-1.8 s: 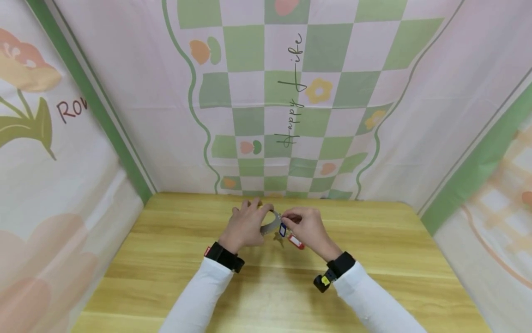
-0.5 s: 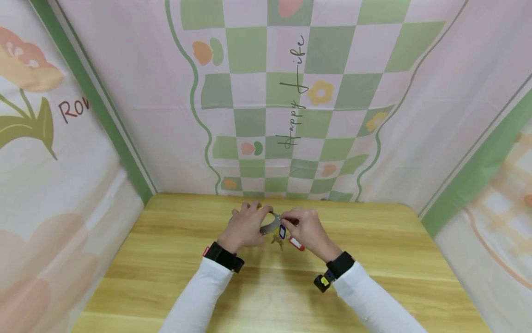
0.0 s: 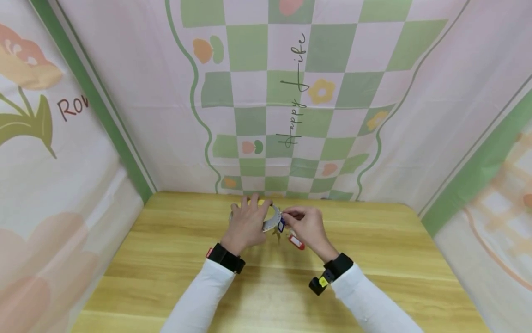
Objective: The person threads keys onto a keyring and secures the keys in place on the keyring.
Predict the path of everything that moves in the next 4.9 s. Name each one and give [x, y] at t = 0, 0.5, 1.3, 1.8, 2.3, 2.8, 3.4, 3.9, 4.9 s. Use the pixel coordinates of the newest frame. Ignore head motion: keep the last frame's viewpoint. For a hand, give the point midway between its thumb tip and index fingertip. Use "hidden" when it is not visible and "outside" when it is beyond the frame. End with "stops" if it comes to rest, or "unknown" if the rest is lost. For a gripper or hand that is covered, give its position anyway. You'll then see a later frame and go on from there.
key with red tag: [296, 241] [296, 241] [296, 241] [296, 241] [296, 241] [296, 241] [296, 241] [296, 240] [292, 223]
right hand: [293, 215] [292, 217] [293, 215] [293, 215] [293, 218] [291, 221] [306, 222] [313, 243] [308, 214]

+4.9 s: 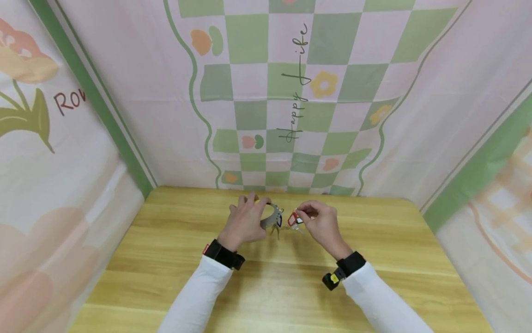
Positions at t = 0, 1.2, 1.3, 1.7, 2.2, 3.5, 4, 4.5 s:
key with blue tag: [278, 222] [280, 225] [280, 225] [278, 227] [276, 232] [276, 230] hidden hidden
key with red tag: [293, 219] [285, 225] [285, 227] [282, 226] [282, 228] [283, 227] stops
right hand: [309, 211] [298, 217] [298, 217] [296, 217] stops

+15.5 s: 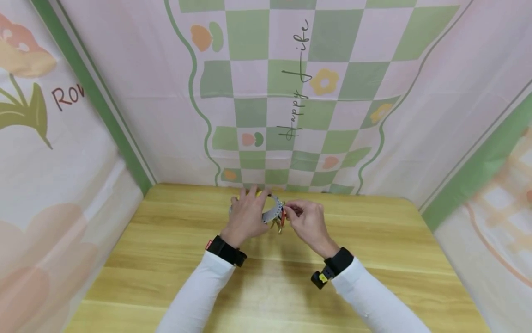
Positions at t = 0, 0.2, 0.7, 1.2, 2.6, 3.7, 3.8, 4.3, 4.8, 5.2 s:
key with black tag: hidden hidden hidden hidden [302, 216] [292, 220] [293, 216] [296, 212] [297, 219] [297, 221]
right hand: [295, 207] [295, 209] [292, 213] [294, 210] [299, 207] [303, 219] [303, 214] [307, 205] [308, 210] [308, 212]

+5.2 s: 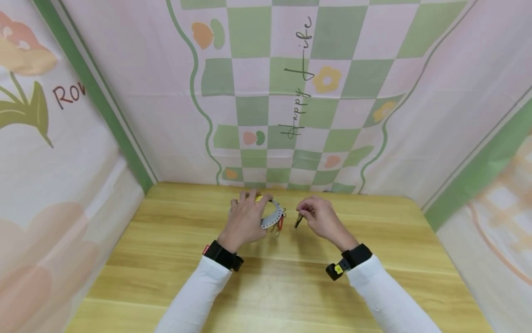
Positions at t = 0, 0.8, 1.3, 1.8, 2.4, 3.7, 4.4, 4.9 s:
right hand: [310, 211] [309, 213] [306, 226] [312, 215] [312, 204] [309, 208] [310, 213] [309, 219]

